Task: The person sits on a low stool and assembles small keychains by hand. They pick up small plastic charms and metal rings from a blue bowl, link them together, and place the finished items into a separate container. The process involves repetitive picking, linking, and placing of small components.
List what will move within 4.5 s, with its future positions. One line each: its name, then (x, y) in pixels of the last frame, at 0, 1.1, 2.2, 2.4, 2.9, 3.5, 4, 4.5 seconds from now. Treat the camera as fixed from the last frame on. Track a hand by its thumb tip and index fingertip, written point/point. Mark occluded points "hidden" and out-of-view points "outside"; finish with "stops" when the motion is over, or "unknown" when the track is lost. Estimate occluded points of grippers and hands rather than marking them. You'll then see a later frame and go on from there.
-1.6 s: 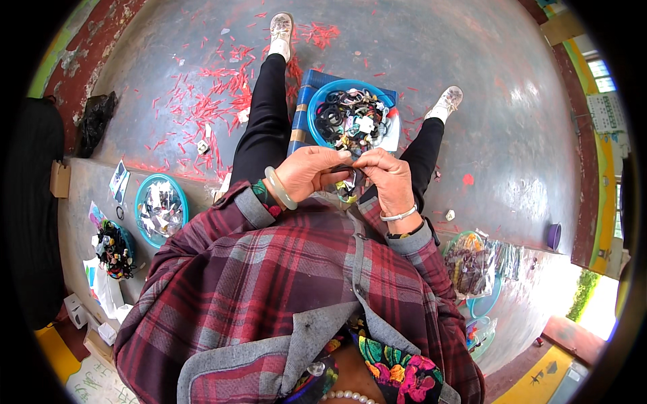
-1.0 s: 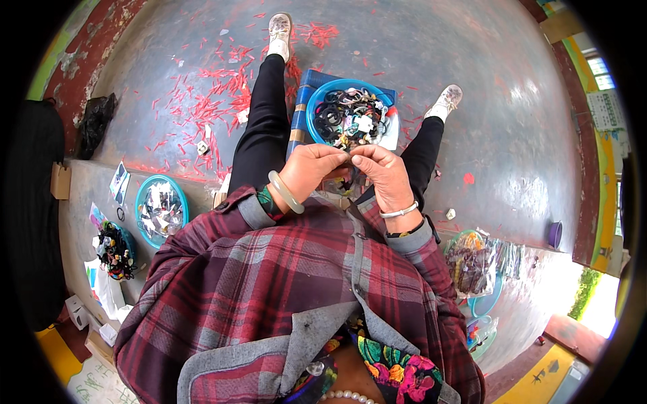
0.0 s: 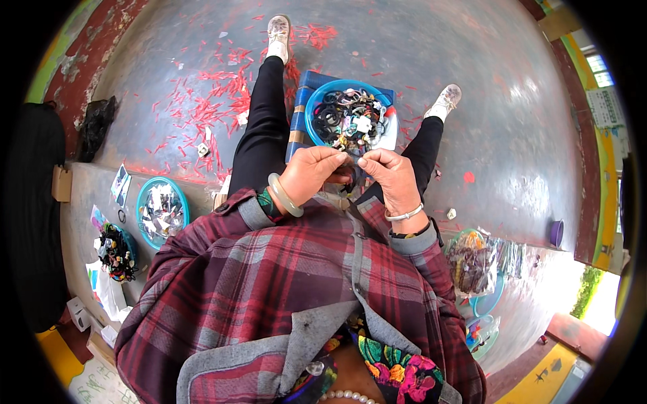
clear plastic bag with colorful charm hair tie: (350, 174) (348, 183) (147, 224) (157, 232) (164, 228) hidden hidden hidden
left hand: (338, 154)/(348, 159) (341, 160)/(350, 161) (138, 220)/(141, 216) (144, 231)/(146, 228) (163, 229)/(166, 234) (154, 193)/(155, 198) (292, 157)/(281, 162) (294, 175)/(288, 180)
right hand: (364, 161)/(364, 161) (363, 161)/(365, 164) (349, 143)/(342, 143) (345, 142)/(339, 144) (347, 151)/(342, 151) (368, 191)/(362, 194) (375, 181)/(370, 182) (401, 134)/(401, 144)

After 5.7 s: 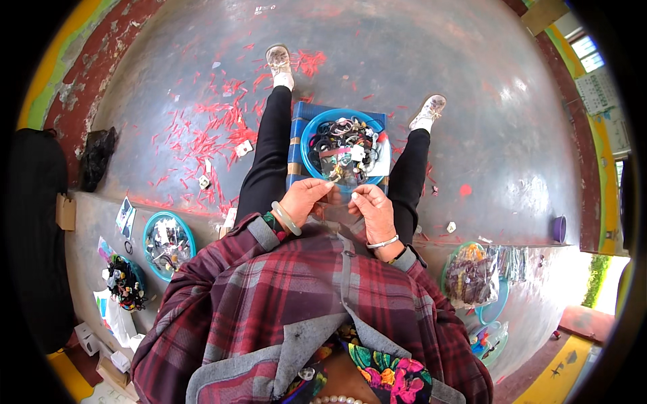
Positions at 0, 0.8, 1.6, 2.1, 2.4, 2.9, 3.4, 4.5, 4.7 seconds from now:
clear plastic bag with red seal strip: (342, 172) (346, 188) (342, 193) (342, 201) (339, 204) (340, 194) stops
left hand: (328, 185)/(336, 191) (333, 197)/(336, 201) (334, 201)/(332, 203) (333, 202)/(336, 197) (332, 198)/(337, 197) (333, 202)/(329, 203) stops
right hand: (356, 193)/(354, 192) (346, 205)/(345, 205) (340, 209)/(346, 212) (346, 206)/(342, 203) (347, 204)/(343, 201) (343, 206)/(344, 205) stops

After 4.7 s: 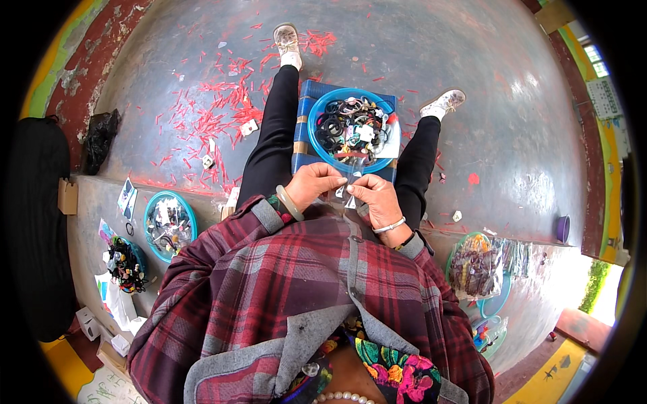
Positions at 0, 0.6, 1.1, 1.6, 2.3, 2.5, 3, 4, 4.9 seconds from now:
right hand: (350, 187)/(352, 188) (346, 189)/(357, 190) (343, 191)/(346, 183) (354, 182)/(356, 169) (353, 186)/(354, 181) (351, 186)/(352, 181) (356, 185)/(350, 183) (366, 177)/(351, 175) (345, 190)/(344, 187)

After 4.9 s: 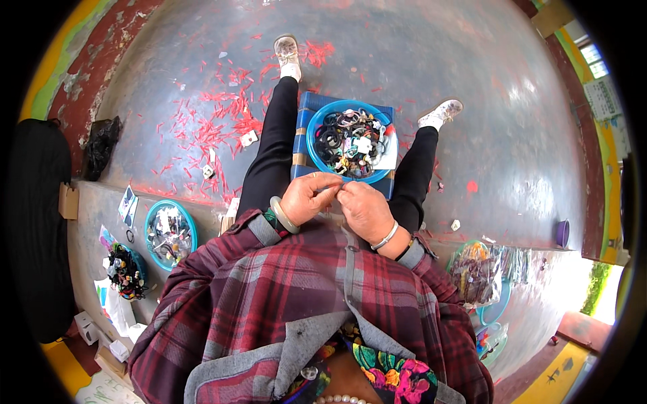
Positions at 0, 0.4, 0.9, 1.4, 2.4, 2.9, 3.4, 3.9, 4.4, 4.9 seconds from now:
clear plastic bag with red seal strip: (337, 194) (325, 192) (302, 187) (306, 189) (315, 194) (316, 195) (317, 193) (318, 194) (319, 194) (334, 189)
black hair tie: hidden hidden hidden hidden (369, 147) (371, 149) (366, 159) (364, 167) (364, 160) (339, 170)
left hand: (336, 190)/(340, 182) (327, 180)/(330, 177) (294, 181)/(299, 177) (296, 184)/(300, 180) (305, 187)/(310, 186) (305, 188)/(310, 188) (306, 188)/(310, 188) (306, 188)/(311, 188) (309, 186)/(314, 186) (325, 179)/(328, 181)
right hand: (343, 201)/(342, 198) (333, 201)/(329, 194) (340, 146)/(337, 142) (347, 141)/(349, 137) (379, 152)/(376, 142) (374, 151)/(372, 143) (371, 153)/(368, 148) (376, 168)/(372, 157) (371, 163)/(367, 146) (352, 171)/(347, 157)

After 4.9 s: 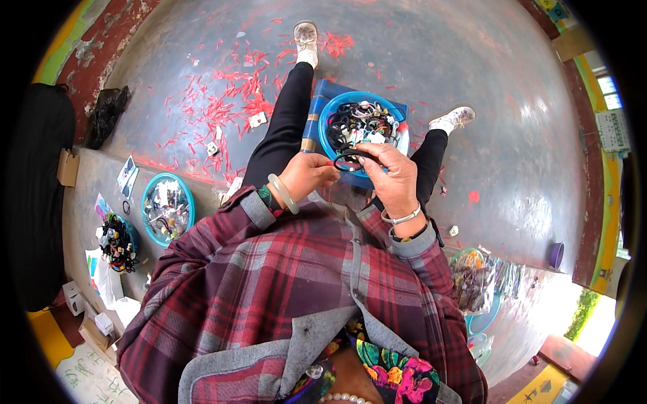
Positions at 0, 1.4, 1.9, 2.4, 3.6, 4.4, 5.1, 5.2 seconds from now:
black hair tie: (352, 160) (348, 180) (349, 176) (343, 190) (341, 183) (334, 186) (339, 189) (340, 192)
right hand: (365, 162)/(362, 147) (356, 177)/(351, 167) (361, 175)/(359, 162) (349, 177)/(347, 169) (354, 166)/(352, 162) (347, 174)/(346, 172) (359, 162)/(352, 165) (360, 161)/(353, 165)

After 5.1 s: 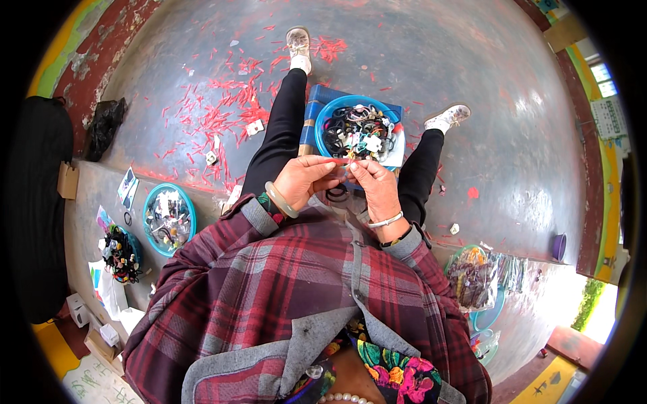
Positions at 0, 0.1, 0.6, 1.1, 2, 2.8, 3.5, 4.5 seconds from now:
left hand: (328, 164)/(339, 163) (328, 164)/(339, 163) (326, 163)/(333, 163) (333, 167)/(340, 165) (341, 179)/(346, 172) stops
right hand: (355, 165)/(349, 168) (356, 164)/(350, 167) (358, 164)/(353, 168) (347, 173)/(347, 165) stops

